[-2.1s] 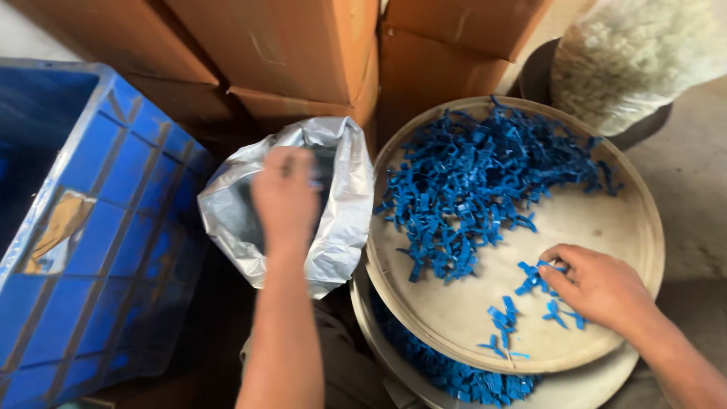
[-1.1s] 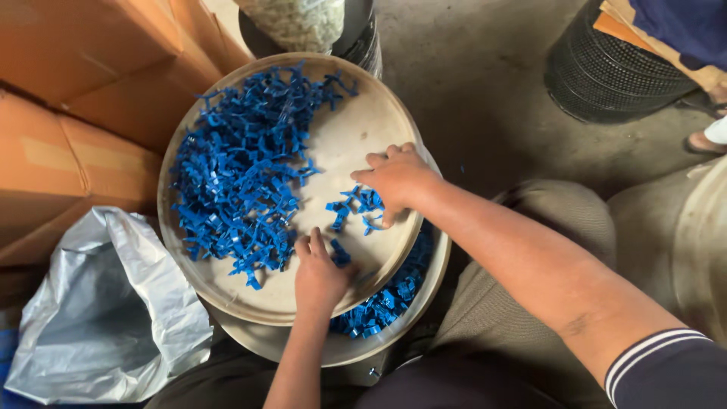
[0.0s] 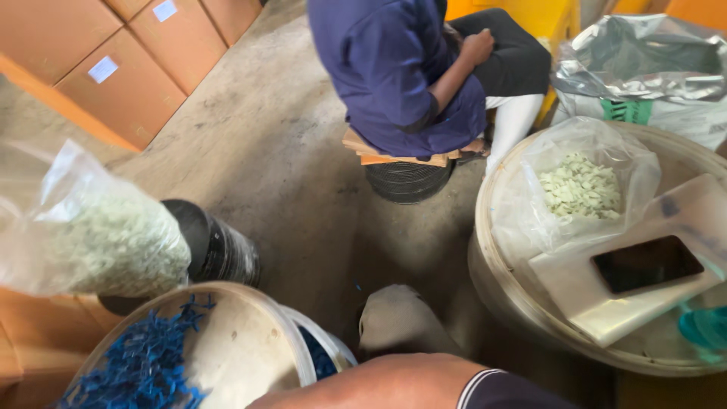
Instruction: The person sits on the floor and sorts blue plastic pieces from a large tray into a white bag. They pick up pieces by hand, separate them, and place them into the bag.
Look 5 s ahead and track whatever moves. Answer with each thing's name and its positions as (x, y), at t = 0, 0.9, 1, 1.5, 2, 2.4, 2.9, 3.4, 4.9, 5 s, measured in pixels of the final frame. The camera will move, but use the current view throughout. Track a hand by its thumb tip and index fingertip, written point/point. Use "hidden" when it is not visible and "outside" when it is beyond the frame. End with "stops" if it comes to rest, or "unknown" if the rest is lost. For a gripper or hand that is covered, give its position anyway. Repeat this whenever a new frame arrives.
small bunch of blue plastic clips: hidden outside outside outside (281, 404) outside outside outside hidden hidden
left hand: (257, 351)/(253, 350) outside outside outside (298, 392)/(283, 387) outside/(281, 400) outside outside outside outside

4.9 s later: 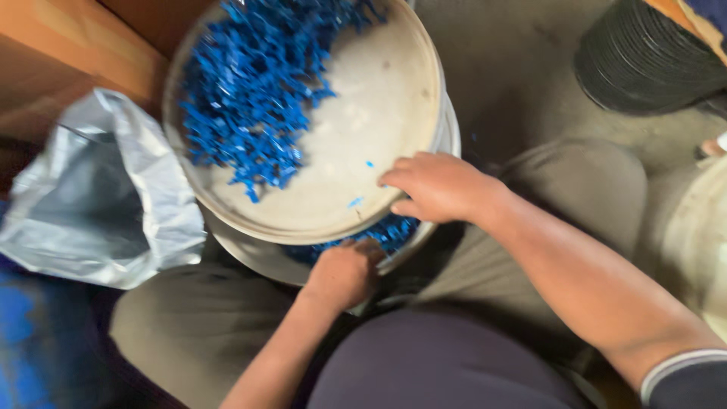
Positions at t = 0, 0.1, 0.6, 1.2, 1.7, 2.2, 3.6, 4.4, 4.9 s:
handful of blue plastic clips: hidden hidden (297, 166) (321, 171) (310, 177) (315, 175) (327, 187) (333, 188) (343, 191)
blue plastic clip: hidden hidden hidden hidden hidden hidden hidden (365, 116) (335, 113)
left hand: (370, 264)/(376, 254) (369, 253)/(370, 241) (323, 194)/(298, 161) (323, 185)/(318, 180) (317, 174)/(310, 157) (324, 163)/(321, 165) (340, 178)/(338, 186) (350, 180)/(348, 187) (358, 185)/(353, 189)
right hand: (399, 213)/(383, 186) (399, 217)/(383, 189) (400, 220)/(384, 193) (391, 196)/(383, 171) (373, 195)/(375, 187) (340, 174)/(337, 164) (404, 136)/(402, 131) (393, 168)/(375, 154) (358, 183)/(352, 172)

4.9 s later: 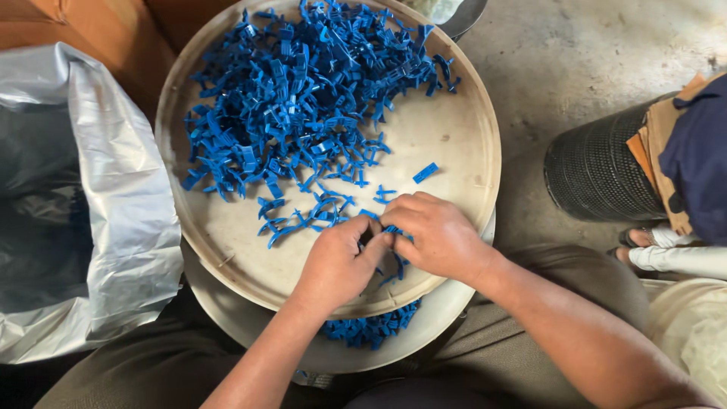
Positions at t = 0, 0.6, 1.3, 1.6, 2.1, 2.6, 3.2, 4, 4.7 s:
handful of blue plastic clips: (366, 241) (328, 229) (365, 224) (346, 229) (384, 246) (339, 238) (341, 238) (351, 230) (355, 250)
left hand: (389, 241)/(375, 240) (328, 199)/(335, 208) (394, 227)/(391, 229) (374, 232)/(374, 240) (397, 251)/(396, 266) (347, 208)/(353, 202) (337, 194)/(353, 213) (372, 218)/(371, 233) (370, 237)/(363, 249)
right hand: (391, 238)/(387, 224) (441, 195)/(430, 178) (394, 227)/(402, 221) (391, 236)/(391, 233) (395, 209)/(392, 221) (413, 202)/(408, 189) (384, 223)/(377, 202) (382, 232)/(381, 194) (389, 210)/(400, 202)

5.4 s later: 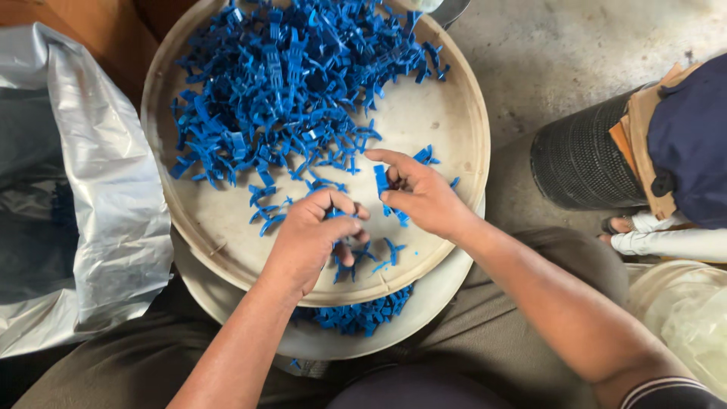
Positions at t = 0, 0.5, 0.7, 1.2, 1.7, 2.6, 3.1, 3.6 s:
handful of blue plastic clips: (338, 225) (354, 222) (334, 225) (305, 206) (311, 212) (346, 230) (341, 242) (341, 259)
left hand: (356, 222)/(352, 219) (368, 214)/(361, 235) (339, 197)/(343, 213) (314, 179)/(314, 180) (319, 184)/(321, 200) (359, 239)/(353, 253) (358, 254)/(357, 264) (356, 266)/(349, 269)
right hand: (384, 203)/(366, 169) (372, 205)/(362, 177) (392, 195)/(376, 167) (338, 277)/(330, 249) (384, 243)/(373, 232) (389, 257)/(384, 254) (363, 240)/(357, 227) (351, 245)/(352, 234)

